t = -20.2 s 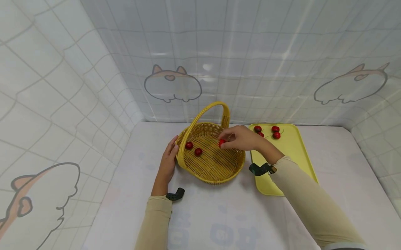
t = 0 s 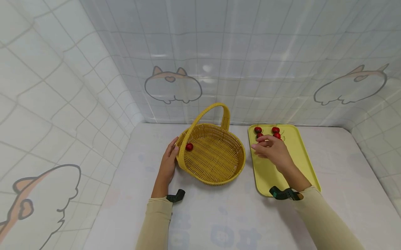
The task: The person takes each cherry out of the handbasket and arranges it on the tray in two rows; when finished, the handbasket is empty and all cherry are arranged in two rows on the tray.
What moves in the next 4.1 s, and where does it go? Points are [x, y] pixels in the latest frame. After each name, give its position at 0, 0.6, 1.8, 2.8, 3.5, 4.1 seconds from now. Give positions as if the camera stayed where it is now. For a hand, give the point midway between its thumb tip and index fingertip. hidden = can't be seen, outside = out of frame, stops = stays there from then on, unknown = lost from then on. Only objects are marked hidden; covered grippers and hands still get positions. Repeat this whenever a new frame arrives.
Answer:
red cherry: [189, 147] [189, 147] [189, 147] [189, 148] [190, 145] [195, 140]
right hand: [250, 144] [218, 142] [184, 146] [181, 149] [183, 146] [187, 141]

